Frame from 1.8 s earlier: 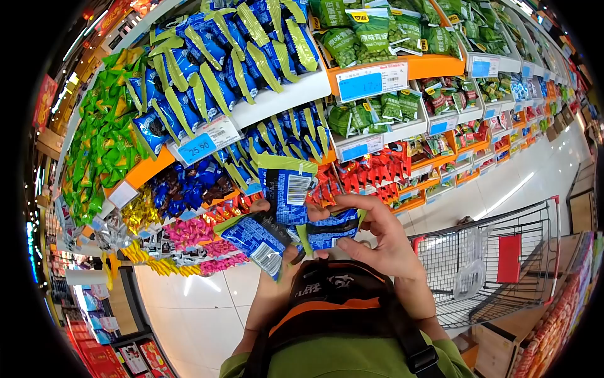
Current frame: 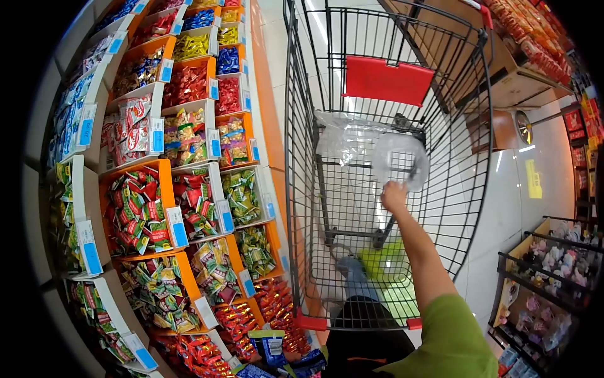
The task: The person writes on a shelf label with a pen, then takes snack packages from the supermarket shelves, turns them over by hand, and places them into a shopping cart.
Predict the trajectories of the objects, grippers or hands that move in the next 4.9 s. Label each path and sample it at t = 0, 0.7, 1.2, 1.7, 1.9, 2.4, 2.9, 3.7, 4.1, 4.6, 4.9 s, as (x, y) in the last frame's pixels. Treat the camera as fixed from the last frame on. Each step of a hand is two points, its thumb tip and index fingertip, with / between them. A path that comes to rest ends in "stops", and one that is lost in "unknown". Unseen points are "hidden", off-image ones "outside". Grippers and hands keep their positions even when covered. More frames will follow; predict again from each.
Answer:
blue and green snack packet: hidden (333, 311) (364, 222) stops
blue and green snack packet: hidden (276, 355) outside outside outside outside outside outside outside outside outside

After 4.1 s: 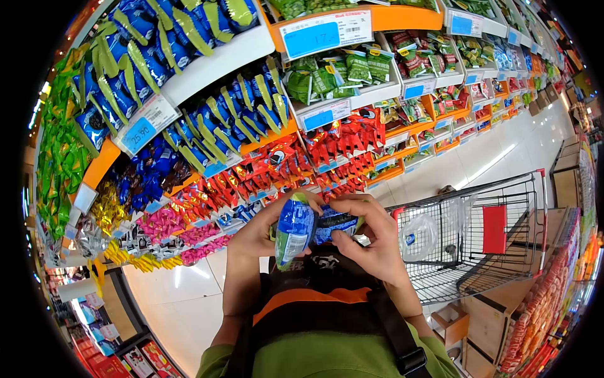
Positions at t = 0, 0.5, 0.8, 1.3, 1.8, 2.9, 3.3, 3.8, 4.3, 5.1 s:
blue and green snack packet: (336, 225) (319, 237) (320, 239) (393, 229) hidden hidden hidden hidden hidden hidden
blue and green snack packet: (294, 230) (272, 248) (272, 248) (292, 228) (362, 213) (340, 216) (344, 215) (328, 218) (336, 206) (352, 201)
blue and green snack packet: hidden hidden hidden (302, 236) (347, 247) (292, 231) (291, 230) (293, 198) (282, 216) (303, 212)
left hand: (306, 257)/(316, 208) (289, 273)/(300, 232) (291, 274)/(300, 234) (310, 255)/(321, 206) (351, 228)/(376, 229) (317, 230)/(322, 220) (316, 226)/(320, 218) (320, 199)/(320, 195) (309, 222)/(308, 207) (324, 217)/(329, 201)
right hand: (336, 235)/(336, 206) (321, 247)/(319, 222) (322, 249)/(318, 223) (398, 234)/(400, 222) (426, 219)/(431, 212) (351, 227)/(358, 203) (354, 229)/(362, 204) (322, 240)/(352, 192) (319, 232)/(360, 191) (346, 220)/(370, 191)

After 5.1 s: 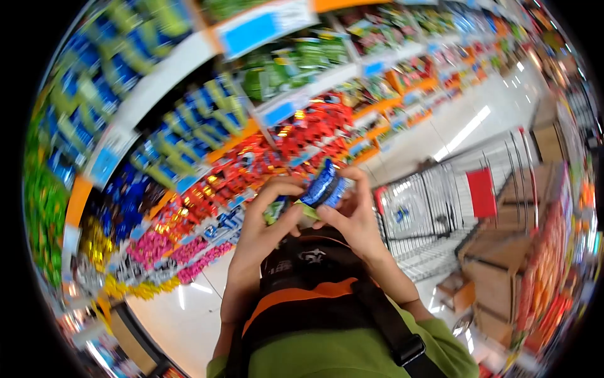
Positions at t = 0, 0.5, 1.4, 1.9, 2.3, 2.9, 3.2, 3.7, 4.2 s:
blue and green snack packet: (324, 189) (412, 216) hidden hidden hidden hidden hidden hidden hidden
blue and green snack packet: (277, 210) (314, 211) (292, 212) (294, 199) (291, 197) (333, 204) (396, 228) (400, 217) hidden
left hand: (297, 211)/(299, 193) (304, 188)/(324, 179) (250, 208)/(291, 179) (292, 212)/(277, 180) (286, 208)/(268, 185) (322, 208)/(318, 187) (360, 194)/(360, 191) (386, 182)/(387, 187) (392, 184)/(393, 185)
right hand: (321, 210)/(341, 176) (404, 218)/(419, 215) (310, 214)/(314, 193) (302, 206)/(310, 170) (302, 205)/(306, 174) (361, 207)/(361, 191) (407, 227)/(407, 229) (383, 209)/(384, 209) (388, 217)/(389, 207)

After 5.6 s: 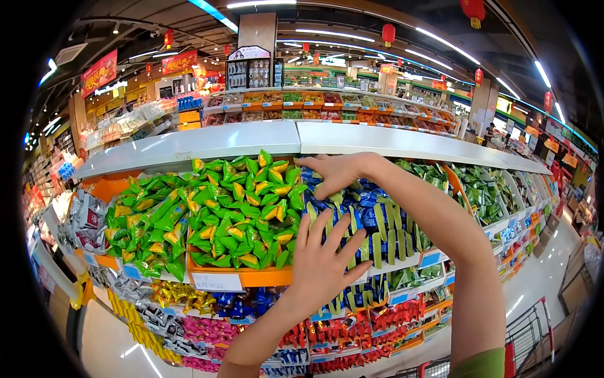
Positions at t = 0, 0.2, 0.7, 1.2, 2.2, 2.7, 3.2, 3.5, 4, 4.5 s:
blue and green snack packet: hidden hidden hidden hidden (325, 183) (343, 152) (348, 132) (383, 104) (394, 331) (396, 339)
left hand: (366, 262)/(360, 235) (366, 260)/(360, 234) (365, 258)/(363, 236) (363, 257)/(362, 237) (365, 259)/(361, 238) (365, 260)/(360, 239) (364, 260)/(362, 238) (364, 262)/(365, 235) (415, 361)/(366, 315) (382, 333)/(392, 333)
right hand: (320, 200)/(304, 159) (317, 200)/(306, 156) (323, 212)/(304, 166) (323, 209)/(302, 166) (341, 205)/(308, 178) (343, 174)/(339, 138) (350, 145)/(350, 115) (380, 116)/(377, 97) (388, 345)/(400, 317) (391, 343)/(408, 321)

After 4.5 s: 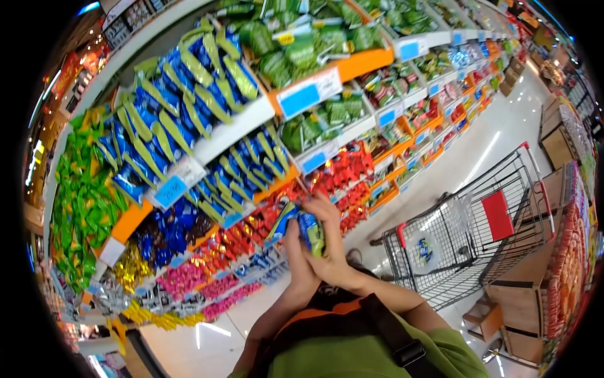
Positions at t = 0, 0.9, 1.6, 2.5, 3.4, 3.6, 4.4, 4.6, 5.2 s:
blue and green snack packet: (310, 230) (336, 209) (347, 215) hidden hidden hidden hidden hidden hidden
blue and green snack packet: hidden (296, 243) (308, 240) (354, 225) (320, 228) (329, 242) (325, 239) (324, 240) (319, 231)
blue and green snack packet: hidden (317, 263) (326, 267) (360, 261) (316, 259) (319, 261) (329, 270) (328, 271) (277, 257)
left hand: (291, 224)/(309, 218) (309, 247)/(309, 223) (306, 242)/(316, 225) (347, 224)/(368, 230) (306, 242)/(301, 222) (316, 247)/(311, 218) (336, 260)/(336, 255) (335, 260)/(336, 253) (290, 246)/(290, 243)
right hand: (302, 239)/(308, 204) (342, 216)/(342, 188) (352, 230)/(355, 198) (396, 230)/(389, 210) (334, 240)/(332, 207) (333, 243)/(328, 216) (325, 242)/(319, 219) (324, 245)/(318, 223) (322, 245)/(319, 200)

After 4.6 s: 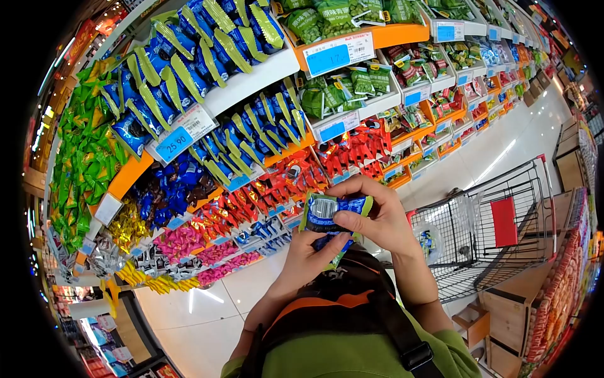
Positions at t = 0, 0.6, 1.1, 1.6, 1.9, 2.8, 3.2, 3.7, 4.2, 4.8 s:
blue and green snack packet: (336, 214) (333, 203) (321, 207) (333, 207) (412, 227) hidden hidden hidden hidden hidden
blue and green snack packet: (335, 249) (282, 227) (271, 230) (285, 223) (325, 219) (344, 201) (308, 197) (314, 203) (319, 203) (418, 225)
blue and green snack packet: hidden (299, 242) (292, 244) (305, 239) (303, 236) (315, 242) (295, 242) (291, 248) (297, 251) (311, 232)
left hand: (344, 238)/(346, 230) (298, 216)/(299, 213) (294, 218)/(291, 212) (301, 211)/(303, 207) (310, 203)/(321, 195) (325, 205)/(321, 188) (292, 202)/(303, 194) (301, 211)/(302, 196) (309, 216)/(307, 201) (308, 204)/(320, 208)
right hand: (337, 219)/(332, 194) (334, 218)/(337, 169) (322, 226)/(330, 181) (336, 225)/(344, 182) (412, 230)/(418, 224) (356, 207)/(353, 192) (321, 220)/(325, 184) (331, 202)/(326, 182) (339, 195)/(333, 182) (421, 224)/(422, 221)

